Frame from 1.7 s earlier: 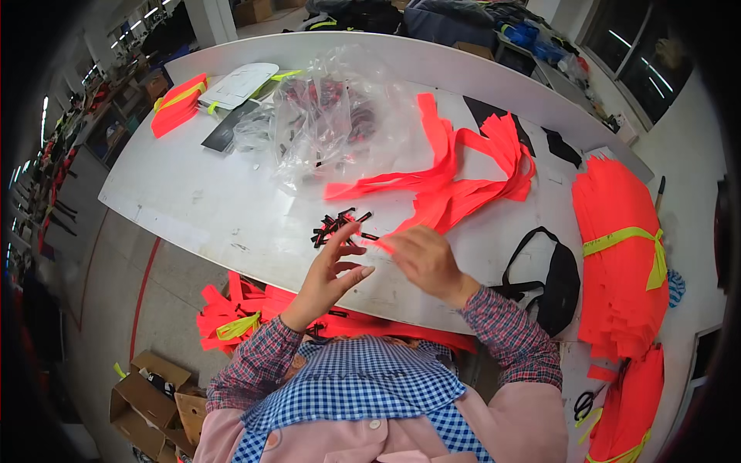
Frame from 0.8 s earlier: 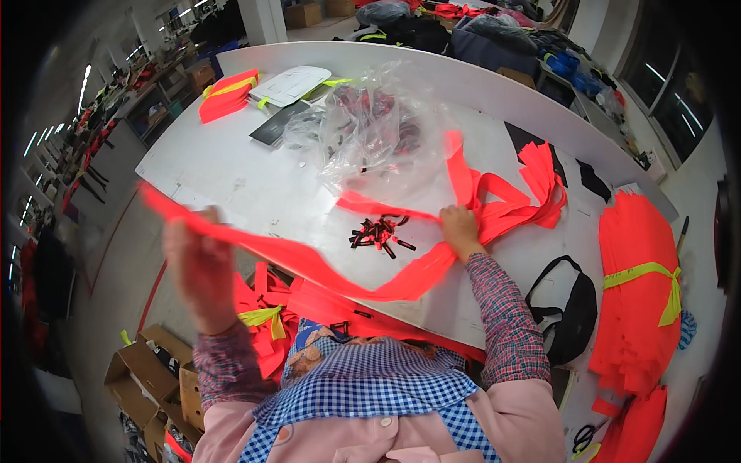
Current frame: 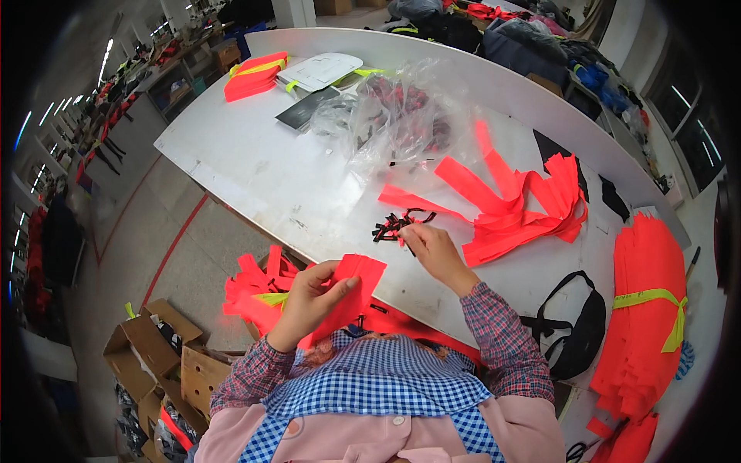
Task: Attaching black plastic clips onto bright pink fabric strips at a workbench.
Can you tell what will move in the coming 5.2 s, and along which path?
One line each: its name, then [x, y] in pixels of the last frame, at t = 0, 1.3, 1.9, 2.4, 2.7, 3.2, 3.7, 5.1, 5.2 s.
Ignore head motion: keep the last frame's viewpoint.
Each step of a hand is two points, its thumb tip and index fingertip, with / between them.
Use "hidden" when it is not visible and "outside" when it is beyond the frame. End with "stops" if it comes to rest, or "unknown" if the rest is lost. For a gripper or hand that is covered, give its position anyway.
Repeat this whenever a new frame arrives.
bright pink fabric strip: [352, 289] [361, 285] [367, 299] [372, 308] [375, 311] [356, 289] [370, 277] [377, 308] [378, 308]
black plastic clip: hidden hidden [428, 245] [428, 245] [428, 245] [417, 264] [404, 285] [365, 311] [365, 311]
left hand: [354, 282]/[357, 269] [359, 289]/[360, 274] [367, 285]/[369, 269] [367, 295]/[368, 280] [374, 299]/[374, 287] [353, 286]/[353, 275] [360, 280]/[365, 265] [362, 290]/[376, 271] [363, 291]/[376, 273]
right hand: [406, 236]/[408, 238] [412, 235]/[412, 225] [376, 282]/[374, 277] [377, 290]/[372, 291] [384, 282]/[373, 288] [424, 240]/[427, 236] [401, 264]/[396, 257] [382, 288]/[376, 292] [381, 288]/[376, 291]

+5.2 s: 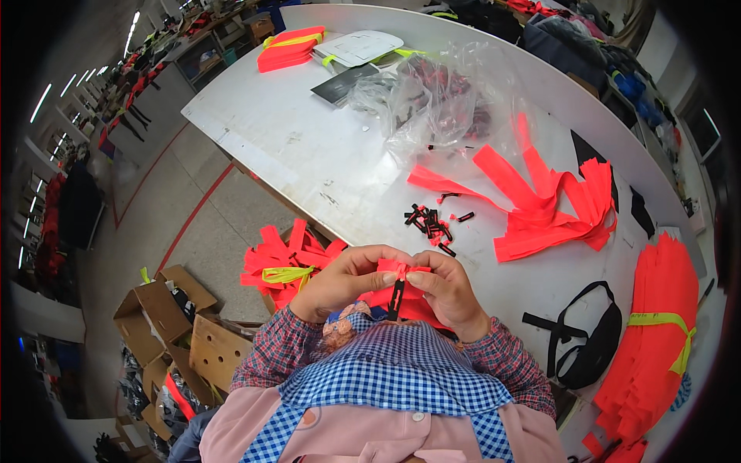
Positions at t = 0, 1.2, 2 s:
left hand: [395, 276]/[409, 258] [396, 293]/[407, 285] [403, 288]/[408, 277]
right hand: [414, 275]/[407, 277] [401, 300]/[410, 286] [413, 279]/[414, 279]

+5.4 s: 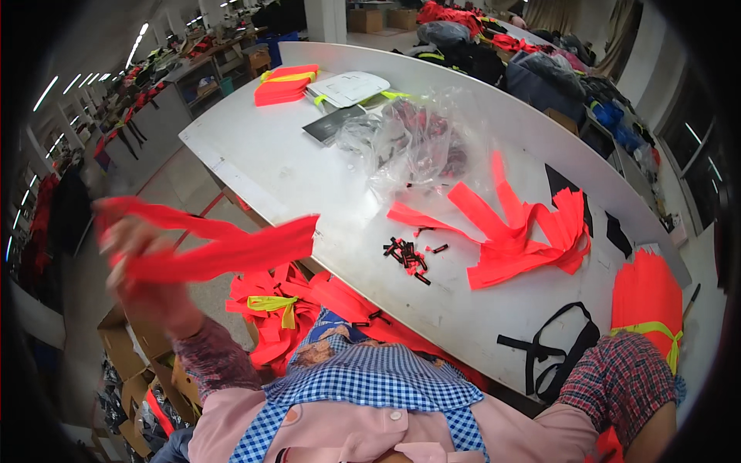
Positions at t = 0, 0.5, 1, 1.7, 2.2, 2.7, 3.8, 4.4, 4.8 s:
bright pink fabric strip: [220, 252] [203, 265] [184, 280] [325, 301] [368, 297] [373, 299] [274, 280] [385, 292] [380, 297]
black plastic clip: [440, 249] [440, 249] [440, 249] [440, 249] [440, 249] [440, 249] hidden [402, 293] [392, 298]

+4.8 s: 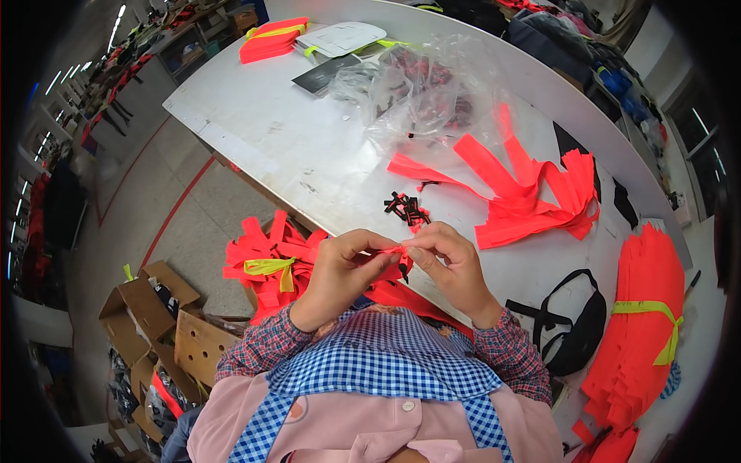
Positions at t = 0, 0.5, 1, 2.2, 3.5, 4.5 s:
bright pink fabric strip: [390, 264] [369, 276] [375, 284] [385, 287] [397, 289] [393, 262]
black plastic clip: [404, 267] [382, 258] [382, 271] hidden [380, 287] [385, 265]
left hand: [392, 260]/[398, 247] [379, 245]/[385, 216] [380, 256]/[398, 237] [381, 280]/[390, 271] [399, 272]/[394, 273] [388, 240]/[390, 235]
right hand: [411, 253]/[407, 243] [406, 254]/[401, 247] [399, 257]/[389, 258] [386, 286]/[394, 271] [400, 267]/[400, 266] [398, 243]/[397, 239]

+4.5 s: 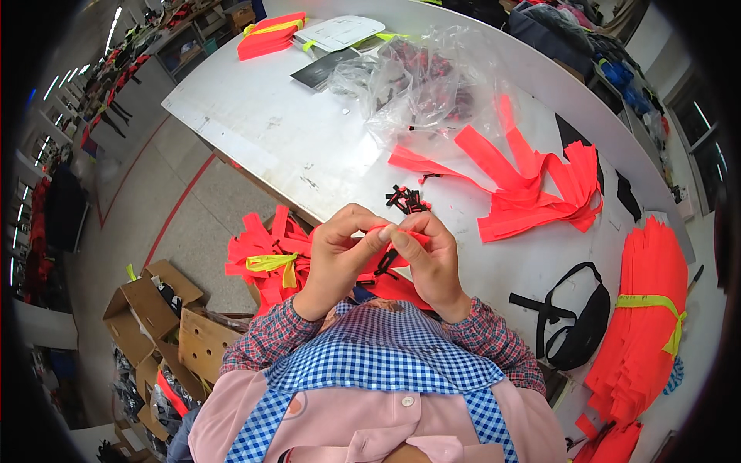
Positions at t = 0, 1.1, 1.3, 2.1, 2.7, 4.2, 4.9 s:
bright pink fabric strip: [394, 257] [438, 247] [433, 277] [426, 305] [418, 303] stops
bright pink fabric strip: [437, 168] [437, 168] [437, 168] [437, 168] [434, 183] [359, 216] [354, 226]
left hand: [388, 234]/[391, 229] [371, 275]/[366, 269] [358, 280]/[349, 273] [396, 301]/[409, 284] [401, 158]/[409, 161] [394, 261]/[401, 237] [334, 241]/[340, 225]
right hand: [399, 237]/[398, 233] [495, 221]/[491, 219] [494, 275]/[491, 274] [490, 222]/[493, 215] [461, 229]/[466, 229] [404, 257]/[402, 254] [429, 192]/[426, 184]

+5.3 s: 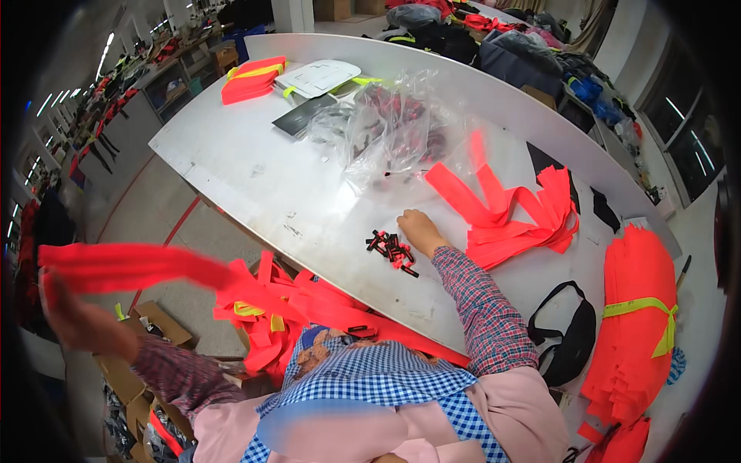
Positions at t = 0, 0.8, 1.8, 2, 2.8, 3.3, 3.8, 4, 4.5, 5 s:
bright pink fabric strip: [156, 264] [376, 284] [370, 291] [363, 294] [351, 309] [354, 297] [357, 311] stops
black plastic clip: [409, 233] [403, 290] [388, 296] [381, 299] [363, 307] [378, 306] [369, 328] [369, 328] [373, 333] [374, 332]
left hand: [57, 279]/[48, 270] [372, 280]/[377, 266] [371, 283]/[376, 270] [368, 278]/[373, 271] [362, 289]/[376, 271] [363, 294]/[370, 277] [363, 309]/[370, 300] stops
right hand: [406, 227]/[403, 225] [403, 267]/[395, 256] [391, 277]/[390, 259] [386, 282]/[381, 272] [378, 291]/[371, 292] [378, 292]/[375, 279] [369, 313]/[373, 300] [369, 316]/[373, 302] stops

